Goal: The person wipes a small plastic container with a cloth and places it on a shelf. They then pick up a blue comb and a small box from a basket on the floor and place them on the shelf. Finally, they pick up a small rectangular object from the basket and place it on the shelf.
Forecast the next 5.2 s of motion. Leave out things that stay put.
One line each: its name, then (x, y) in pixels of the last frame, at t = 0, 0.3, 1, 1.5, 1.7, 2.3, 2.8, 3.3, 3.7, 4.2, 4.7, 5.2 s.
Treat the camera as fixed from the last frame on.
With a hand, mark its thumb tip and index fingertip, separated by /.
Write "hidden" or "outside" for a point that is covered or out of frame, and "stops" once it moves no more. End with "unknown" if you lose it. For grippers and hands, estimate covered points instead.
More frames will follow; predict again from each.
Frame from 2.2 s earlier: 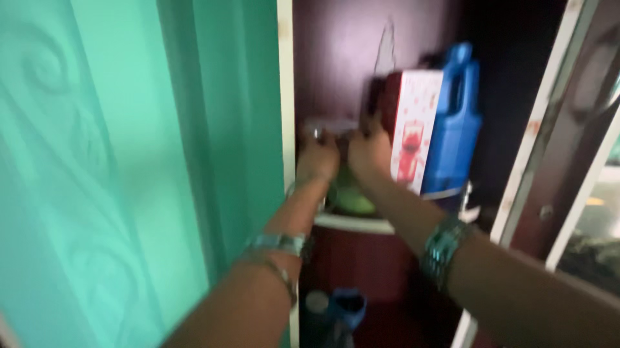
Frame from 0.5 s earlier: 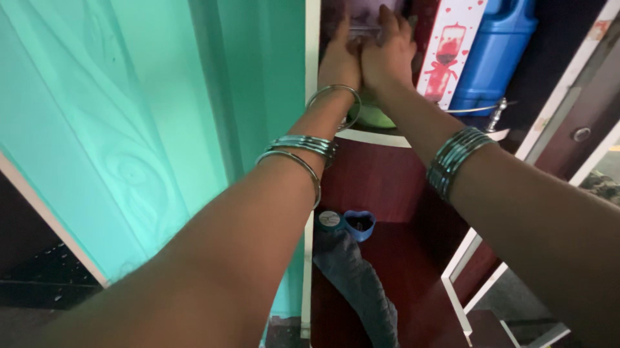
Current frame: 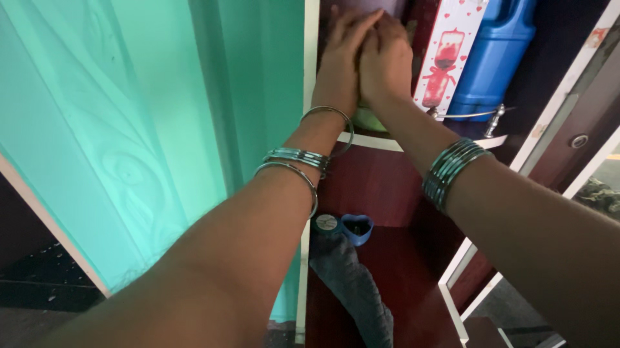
clear plastic container: hidden hidden hidden (359, 28) (360, 27) (358, 31) (359, 29) (356, 33) (346, 34) hidden hidden hidden
left hand: (365, 46)/(381, 10) (378, 87)/(367, 19) (385, 80)/(369, 16) (384, 80)/(365, 21) (381, 73)/(370, 13) (380, 79)/(365, 23) (383, 80)/(369, 26) (380, 81)/(366, 28) (365, 85)/(358, 19) (374, 91)/(358, 31) (385, 90)/(352, 36) (369, 80)/(360, 29)
right hand: (375, 28)/(379, 11) (365, 19)/(369, 18) (361, 13)/(389, 21) (377, 13)/(382, 37) (379, 15)/(375, 36) (377, 15)/(379, 29) (372, 16)/(375, 23) (368, 26)/(369, 28) (369, 20)/(368, 29) (363, 27)/(344, 53) (354, 40)/(353, 59) (370, 32)/(363, 40)

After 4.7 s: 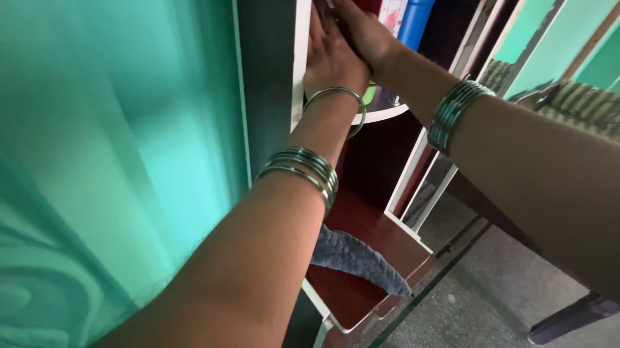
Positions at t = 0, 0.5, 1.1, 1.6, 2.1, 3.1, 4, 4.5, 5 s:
left hand: (358, 48)/outside (337, 40)/outside (351, 42)/outside (353, 21)/outside (371, 18)/outside (524, 154)/(519, 109) (533, 272)/(533, 230) outside/(496, 309) outside
right hand: outside/(314, 18) outside outside outside (384, 31)/(386, 25) (534, 149)/(531, 142) (539, 287)/(548, 272) outside outside

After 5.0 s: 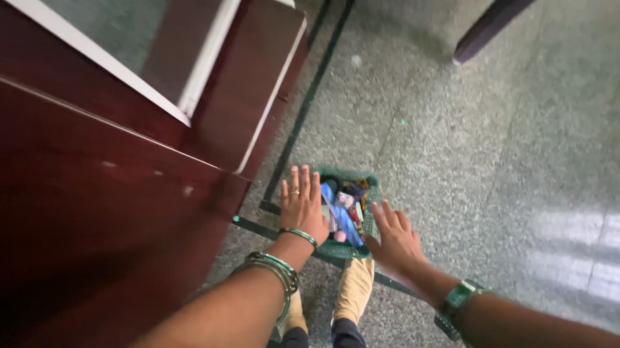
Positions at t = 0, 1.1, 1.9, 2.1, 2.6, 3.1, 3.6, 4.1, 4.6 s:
green plastic basket: (341, 215) (335, 209) (329, 214) (325, 214) (326, 230) (318, 209) (315, 199) (307, 194) (307, 194)
small clear box with blue lid: hidden hidden hidden hidden hidden (362, 192) (364, 202) (356, 209) (360, 209)
left hand: (323, 215)/(314, 171) (312, 202)/(294, 192) (306, 201)/(297, 194) (305, 204)/(289, 193) (303, 221)/(284, 213) (292, 191)/(285, 187) (294, 189)/(287, 178) (294, 198)/(289, 185) (299, 183)/(300, 169)
right hand: (366, 238)/(376, 202) (354, 223)/(372, 199) (347, 218)/(369, 199) (352, 213)/(367, 199) (365, 217)/(369, 206) (357, 207)/(360, 198) (353, 209)/(357, 203) (352, 212)/(357, 202) (355, 213)/(363, 208)

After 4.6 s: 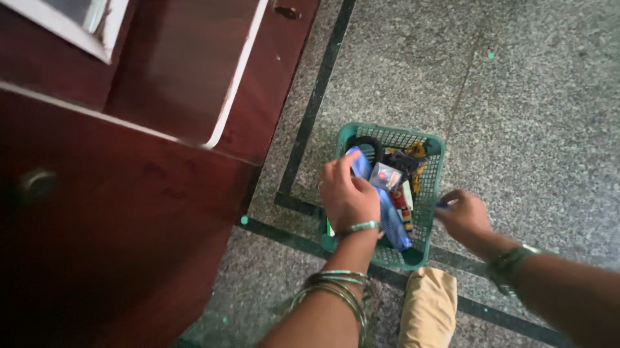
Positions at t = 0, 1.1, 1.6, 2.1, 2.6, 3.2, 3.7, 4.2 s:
blue comb: (383, 201) (391, 190) (385, 196) (360, 219) (356, 192) (417, 259) (470, 227) hidden
small clear box with blue lid: (443, 205) (336, 203) (346, 203) (334, 242) (333, 223) (373, 271) (379, 217) outside
left hand: (355, 177)/(356, 153) (318, 184)/(323, 186) (336, 185)/(334, 183) (344, 237)/(340, 225) (354, 206)/(343, 204) (363, 225)/(371, 230) (383, 157)/(384, 194) (492, 323)/(467, 305)
right hand: (436, 211)/(447, 204) (392, 218)/(408, 200) (384, 231)/(400, 209) (364, 276)/(370, 253) (357, 250)/(358, 237) (428, 311)/(400, 294) (481, 237)/(431, 270) outside

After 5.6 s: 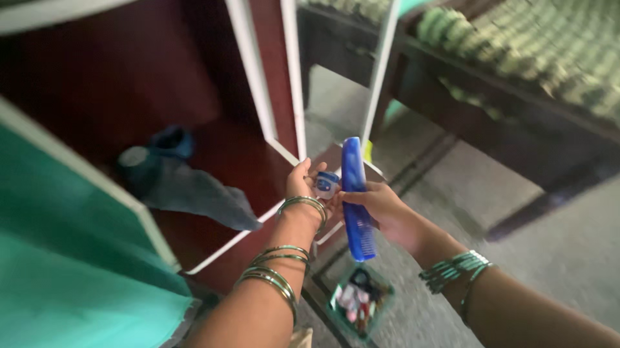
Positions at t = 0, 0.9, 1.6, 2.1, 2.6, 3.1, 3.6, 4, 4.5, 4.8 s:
blue comb: (357, 199) (194, 176) (146, 188) (149, 167) (161, 154) (90, 65) outside outside outside outside
small clear box with blue lid: (326, 185) (160, 170) (160, 182) (137, 162) (131, 151) outside outside outside outside outside
left hand: (305, 160)/(323, 166) (123, 148)/(155, 152) (156, 159)/(169, 167) (125, 141)/(134, 147) (125, 127)/(134, 113) outside outside outside outside outside
right hand: (343, 194)/(340, 193) (173, 174)/(174, 178) (125, 187)/(131, 192) (137, 155)/(138, 166) (156, 143)/(154, 153) (85, 47)/(83, 62) outside outside outside outside

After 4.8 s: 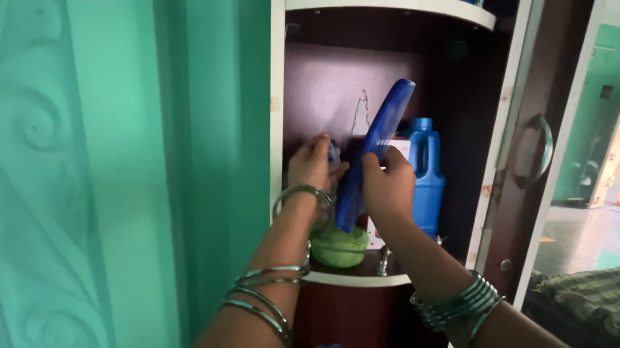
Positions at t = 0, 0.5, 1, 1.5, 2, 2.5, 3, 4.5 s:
blue comb: (369, 155) (356, 150) (340, 163) (341, 167) (341, 164) (345, 169) (345, 165) (354, 169)
small clear box with blue lid: (332, 155) (325, 160) (323, 161) (325, 163) (323, 162) (326, 165) (323, 173) hidden
left hand: (326, 136)/(329, 139) (332, 148)/(324, 148) (328, 149)/(325, 150) (328, 149)/(327, 155) (326, 146)/(328, 158) (327, 150)/(325, 157) (329, 163)/(330, 163) (338, 198)/(341, 198)
right hand: (368, 157)/(368, 159) (347, 165)/(354, 164) (336, 179)/(341, 184) (330, 193)/(348, 181) (344, 189)/(343, 180) (351, 177)/(345, 158) (333, 202)/(343, 172) (335, 237)/(347, 202)

